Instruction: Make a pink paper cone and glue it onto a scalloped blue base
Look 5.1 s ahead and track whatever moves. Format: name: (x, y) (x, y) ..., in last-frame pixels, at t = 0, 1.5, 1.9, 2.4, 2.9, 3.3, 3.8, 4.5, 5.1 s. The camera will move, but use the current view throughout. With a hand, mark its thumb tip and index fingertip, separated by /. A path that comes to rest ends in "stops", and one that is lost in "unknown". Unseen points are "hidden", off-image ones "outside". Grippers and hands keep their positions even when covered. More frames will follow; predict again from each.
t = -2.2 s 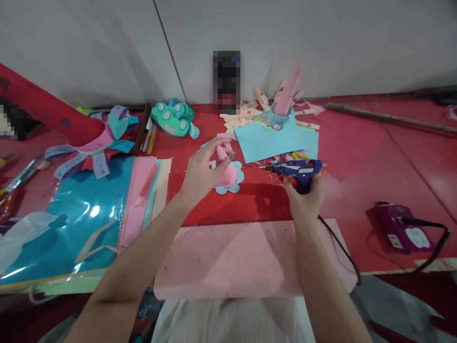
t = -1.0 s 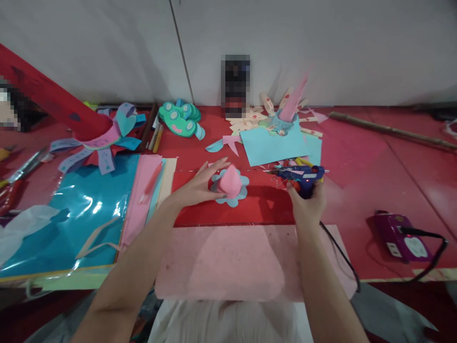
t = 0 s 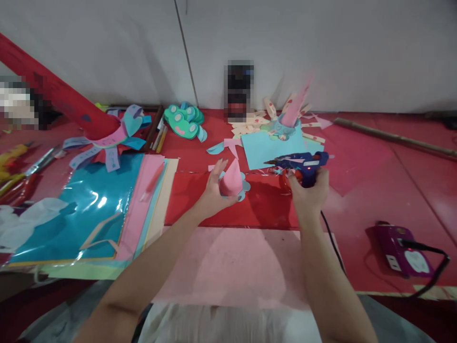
blue hot glue gun: (303, 165) (301, 166) (298, 167) (299, 168) (297, 166) (296, 166) (293, 169) (288, 172) (281, 176)
left hand: (238, 195)/(224, 159) (226, 201)/(228, 205) (221, 199)/(234, 196) (223, 193)/(225, 191) (217, 185)/(219, 184) (212, 176)/(210, 174) (220, 187)/(215, 178) (232, 199)/(231, 201) (231, 200)/(229, 197)
right hand: (289, 172)/(305, 175) (288, 174)/(301, 176) (286, 177)/(298, 176) (286, 176)/(296, 176) (285, 175)/(296, 175) (285, 175)/(295, 175) (282, 177)/(294, 179) (279, 181)/(291, 179) (277, 187)/(288, 181)

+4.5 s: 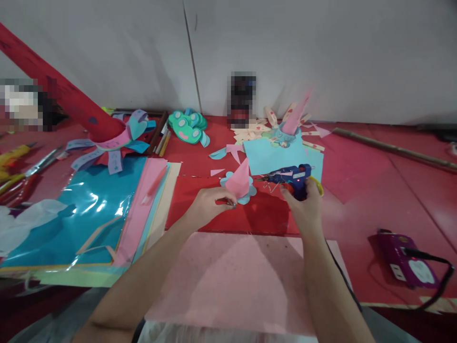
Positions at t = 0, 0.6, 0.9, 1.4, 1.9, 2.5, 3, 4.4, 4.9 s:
blue hot glue gun: (291, 177) (284, 182) (284, 181) (280, 183) (276, 186) (275, 186) (275, 186) (291, 182) (266, 192)
left hand: (236, 203)/(235, 206) (234, 205)/(231, 202) (233, 200)/(230, 201) (228, 195)/(229, 198) stops
right hand: (283, 186)/(294, 185) (280, 192)/(291, 187) (279, 192)/(290, 186) (277, 194)/(287, 189) (278, 195)/(284, 189) (279, 193)/(282, 190) (280, 193)/(283, 189) (288, 193)/(297, 188) (272, 196)/(274, 195)

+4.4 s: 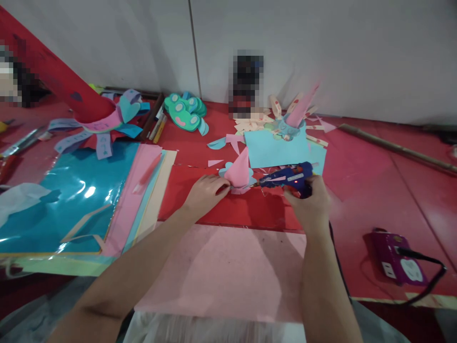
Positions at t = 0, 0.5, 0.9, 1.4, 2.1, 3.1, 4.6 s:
blue hot glue gun: (291, 177) (265, 186) (264, 186) (267, 186) (317, 175) (314, 183) (314, 183)
left hand: (227, 185)/(227, 188) (227, 186)/(227, 189) (226, 186)/(227, 189) (226, 186)/(227, 189) (232, 188)/(228, 189) (230, 188)/(229, 168) (230, 189)/(228, 168)
right hand: (287, 188)/(297, 183) (271, 190)/(272, 189) (271, 190)/(271, 190) (273, 190)/(275, 190) (303, 179)/(318, 184) (256, 185)/(249, 182) (245, 186)/(247, 184)

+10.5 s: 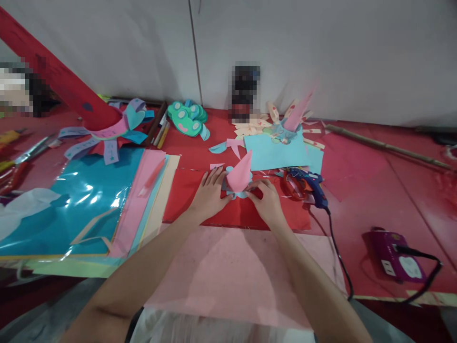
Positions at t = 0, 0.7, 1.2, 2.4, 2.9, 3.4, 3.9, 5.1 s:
left hand: (230, 193)/(227, 172) (230, 193)/(227, 173) (229, 193)/(228, 173) (218, 183)/(223, 165) (220, 177)/(220, 180) (227, 194)/(229, 197) (226, 195)/(226, 197) (219, 177)/(219, 177)
right hand: (248, 191)/(247, 191) (246, 191)/(248, 191) (244, 192)/(247, 192) (234, 183)/(245, 169) (239, 183)/(251, 173) (239, 183)/(249, 175) (238, 183)/(249, 172) (255, 179)/(258, 168)

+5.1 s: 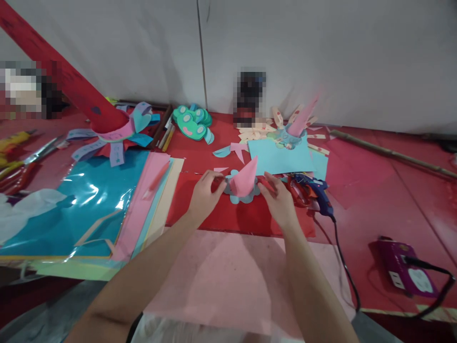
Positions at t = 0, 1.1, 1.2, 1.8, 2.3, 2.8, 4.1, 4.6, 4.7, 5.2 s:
pink paper cone with scalloped blue base: (244, 181) (242, 183) (242, 180) (243, 180) (243, 164) (240, 179) (268, 177) (286, 174) (285, 174) (276, 176)
left hand: (223, 181)/(223, 181) (228, 192)/(229, 183) (229, 192)/(229, 184) (227, 190)/(229, 182) (234, 183)/(229, 174) (233, 185)/(228, 169) (242, 202)/(238, 200) (245, 201)/(240, 203) (243, 196)/(238, 200) (223, 179)/(220, 187)
right hand: (259, 183)/(262, 172) (266, 185)/(269, 179) (263, 185)/(265, 179) (247, 194)/(259, 175) (248, 188)/(265, 167) (262, 180)/(257, 178) (263, 184)/(265, 186) (269, 180)/(273, 184) (269, 180)/(273, 184) (266, 182)/(269, 184)

